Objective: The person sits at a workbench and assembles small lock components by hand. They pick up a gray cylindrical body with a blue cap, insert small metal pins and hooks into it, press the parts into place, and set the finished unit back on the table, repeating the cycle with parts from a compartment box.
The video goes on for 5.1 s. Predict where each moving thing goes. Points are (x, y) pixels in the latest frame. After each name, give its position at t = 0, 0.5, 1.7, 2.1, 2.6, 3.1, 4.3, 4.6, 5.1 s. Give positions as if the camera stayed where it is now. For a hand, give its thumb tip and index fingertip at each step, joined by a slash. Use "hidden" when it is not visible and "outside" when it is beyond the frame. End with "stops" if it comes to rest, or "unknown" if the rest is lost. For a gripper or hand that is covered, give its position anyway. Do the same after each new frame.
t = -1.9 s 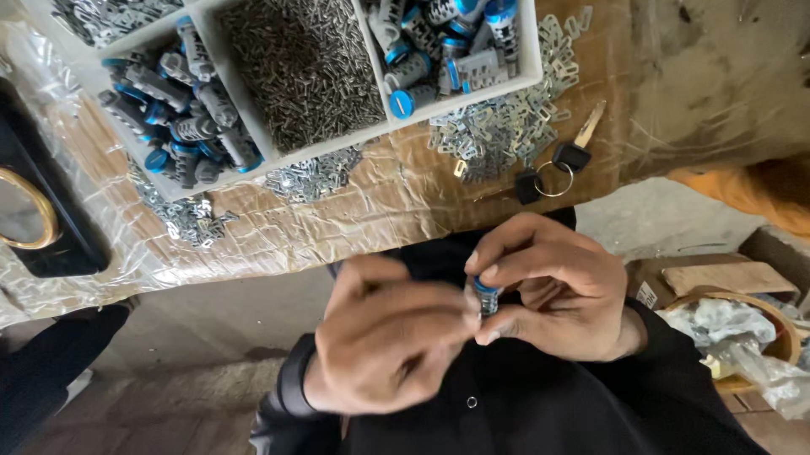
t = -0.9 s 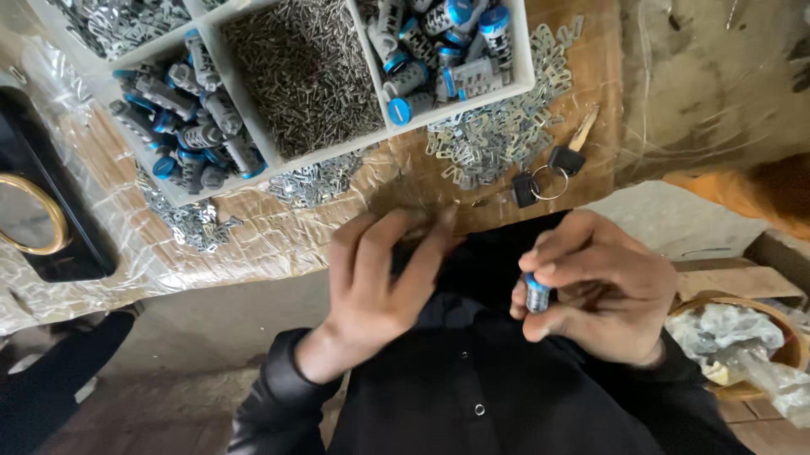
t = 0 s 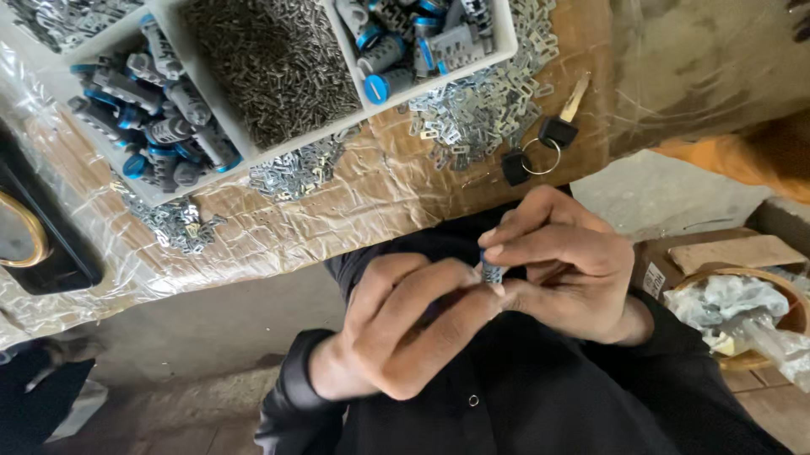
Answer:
gray lock cylinder with blue cap: (492, 270) (483, 273) (405, 263) (440, 215) (409, 121) (439, 66) (468, 87) (285, 210) (450, 144)
pair of black-headed keys on a ring: (539, 153) (539, 153) (539, 153) (539, 153) (539, 153) (539, 153) (287, 133) (292, 259) (387, 236)
left hand: (474, 301)/(473, 298) (363, 242)/(358, 228) (272, 181)/(255, 152) (303, 211)/(290, 195) (280, 120)/(272, 97) (313, 44)/(302, 13) (344, 143)/(314, 109) (279, 234)/(252, 208) (328, 202)/(336, 178)
right hand: (494, 305)/(490, 259) (491, 289)/(480, 264) (410, 275)/(398, 250) (440, 227)/(429, 200) (403, 136)/(394, 105) (432, 90)/(421, 58) (475, 111)/(475, 68) (306, 218)/(293, 178) (460, 161)/(475, 112)

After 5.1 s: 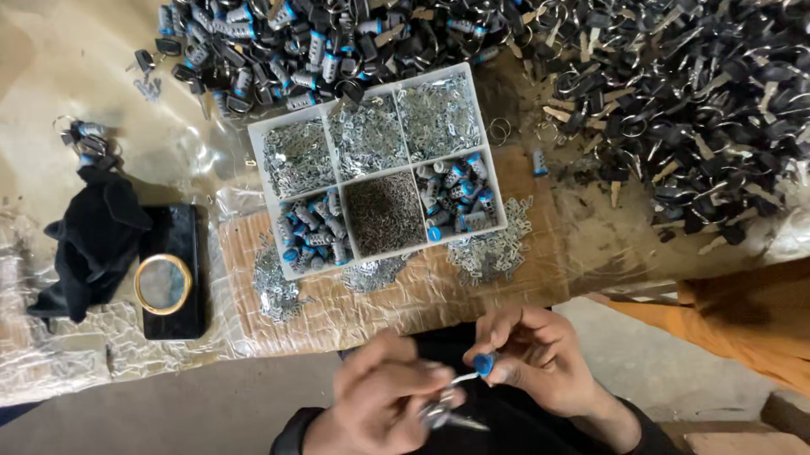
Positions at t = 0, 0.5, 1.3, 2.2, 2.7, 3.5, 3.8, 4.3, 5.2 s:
gray lock cylinder with blue cap: hidden hidden (449, 163) (450, 187) (443, 208) (439, 214) (447, 198) (442, 215) (437, 235)
left hand: (429, 393)/(436, 383) (298, 358)/(290, 356) (412, 192)/(408, 184) (428, 200)/(422, 190) (427, 217)/(416, 208) (430, 217)/(410, 222) (421, 210)/(417, 208) (428, 233)/(402, 220) (438, 227)/(418, 210)
right hand: (490, 375)/(498, 349) (462, 348)/(457, 291) (454, 167)/(439, 140) (451, 200)/(455, 167) (451, 214)/(452, 195) (446, 221)/(444, 205) (446, 207)/(450, 177) (454, 217)/(452, 204) (445, 237)/(440, 213)

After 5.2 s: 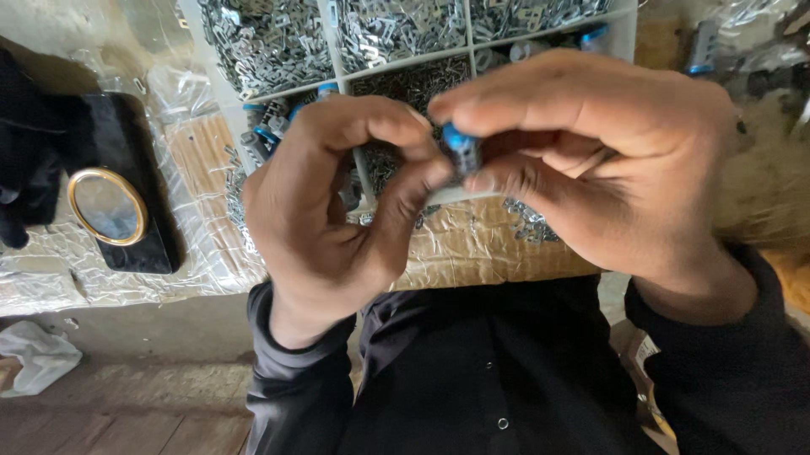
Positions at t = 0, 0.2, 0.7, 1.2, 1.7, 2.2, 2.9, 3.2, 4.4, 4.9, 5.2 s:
gray lock cylinder with blue cap: (461, 149) (493, 107) (497, 107) (487, 126) (472, 143) (485, 140) (502, 136) (507, 128) (493, 180) (482, 189) (637, 273)
left hand: (467, 137)/(424, 96) (440, 132)/(424, 126) (455, 128)/(434, 124) (449, 148)/(429, 130) (440, 166)/(406, 152) (455, 172)/(404, 151) (460, 164)/(434, 149) (476, 133)/(463, 117) (465, 194)/(437, 196) (394, 210)/(368, 182) (440, 211)/(480, 189)
right hand: (476, 152)/(474, 101) (488, 124)/(502, 50) (489, 125)/(510, 53) (490, 146)/(509, 91) (481, 154)/(496, 116) (472, 178)/(475, 144) (503, 161)/(524, 113) (496, 140)/(513, 97) (494, 185)/(504, 167) (467, 213)/(472, 142) (612, 302)/(652, 267)

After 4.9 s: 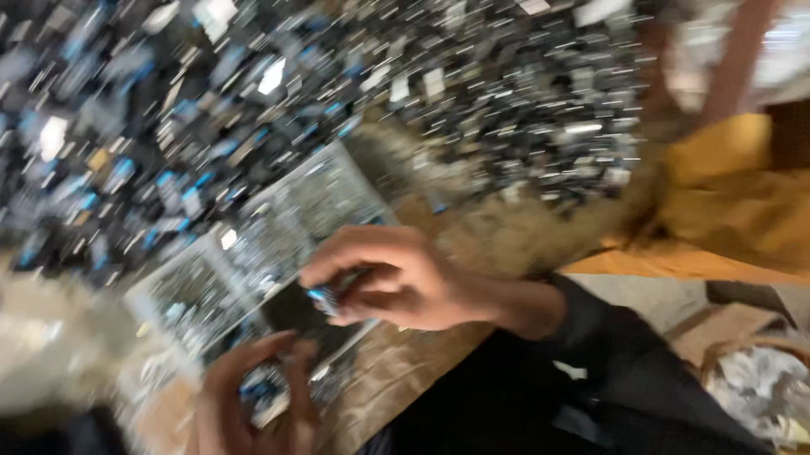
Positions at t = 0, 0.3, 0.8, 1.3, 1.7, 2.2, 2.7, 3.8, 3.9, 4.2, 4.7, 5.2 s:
gray lock cylinder with blue cap: (324, 300) (487, 303) (524, 350) (516, 352) (612, 285) (526, 278) (480, 396) (441, 409) (458, 435) (447, 399) (428, 404) (462, 380)
pair of black-headed keys on a ring: hidden hidden hidden outside (518, 300) (468, 289) stops
left hand: (300, 354)/(266, 340) (359, 345)/(381, 312) (474, 100)/(483, 90) outside/(354, 441) (493, 335)/(497, 320) (407, 403)/(413, 384) (408, 354)/(361, 324) (435, 427)/(428, 414) (457, 437)/(431, 423) (349, 437)/(328, 435) (374, 438)/(373, 429) (426, 394)/(418, 389)
right hand: (329, 320)/(296, 277) (491, 333)/(490, 294) (522, 371)/(521, 340) (516, 373)/(516, 340) (589, 305)/(613, 260) (525, 302)/(534, 256) (496, 415)/(480, 382) (454, 423)/(434, 395) (478, 454)/(448, 424) (460, 417)/(434, 381) (443, 423)/(421, 385) (475, 400)/(455, 363)

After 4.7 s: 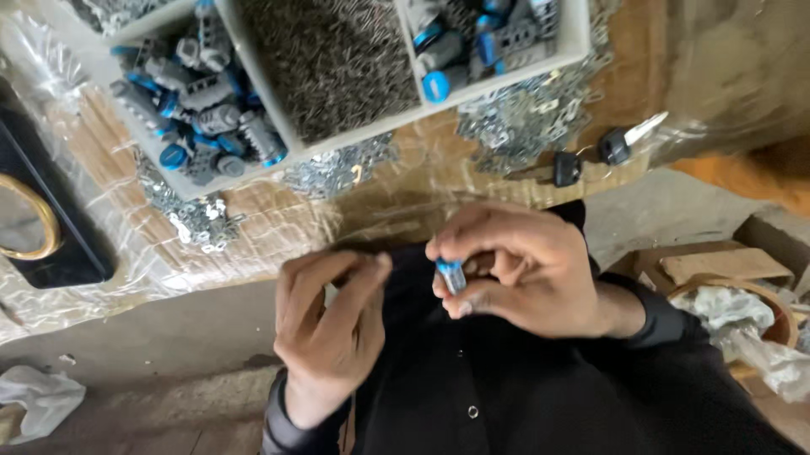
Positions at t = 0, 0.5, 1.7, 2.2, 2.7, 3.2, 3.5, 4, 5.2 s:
gray lock cylinder with blue cap: (452, 276) (506, 266) (469, 263) (463, 263) (467, 250) (431, 249) (412, 260) (376, 277) (451, 273)
left hand: (370, 273)/(372, 269) (457, 267)/(453, 265) (468, 285)/(455, 274) (416, 235)/(393, 203) (351, 205)/(352, 194) (404, 268)/(399, 263) (381, 267)/(369, 263) (297, 251)/(278, 248) (437, 278)/(434, 276)
right hand: (461, 302)/(451, 250) (510, 292)/(509, 243) (484, 285)/(472, 242) (477, 290)/(461, 238) (470, 277)/(464, 222) (435, 274)/(430, 225) (424, 280)/(416, 241) (384, 299)/(368, 257) (456, 300)/(452, 254)

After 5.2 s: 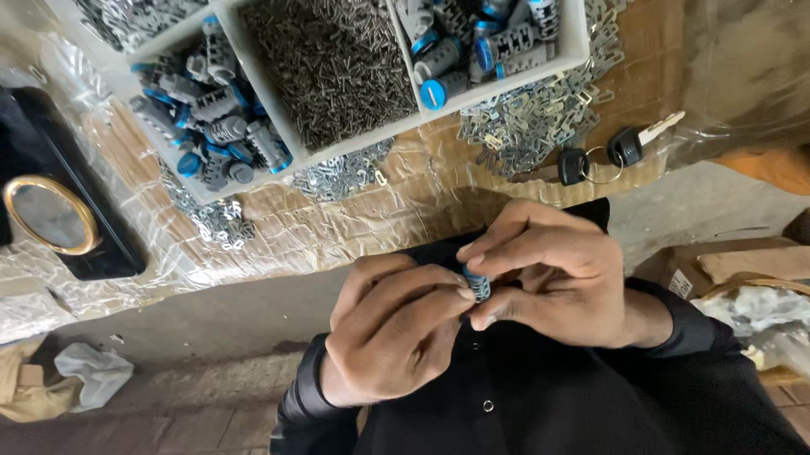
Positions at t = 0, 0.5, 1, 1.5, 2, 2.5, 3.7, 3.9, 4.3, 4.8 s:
gray lock cylinder with blue cap: (478, 284) (546, 286) (502, 285) (481, 274) (477, 279) (579, 294) hidden hidden hidden hidden
left hand: (463, 289)/(461, 289) (489, 262)/(489, 233) (371, 250)/(371, 243) (320, 246)/(314, 247) (459, 303)/(481, 296) (577, 307)/(581, 226) (275, 36)/(239, 14) (342, 11)/(316, 1) outside (348, 23)/outside
right hand: (483, 312)/(479, 265) (552, 311)/(549, 257) (508, 309)/(507, 258) (483, 301)/(484, 254) (492, 309)/(482, 261) (589, 336)/(567, 283) outside outside outside (408, 21)/outside

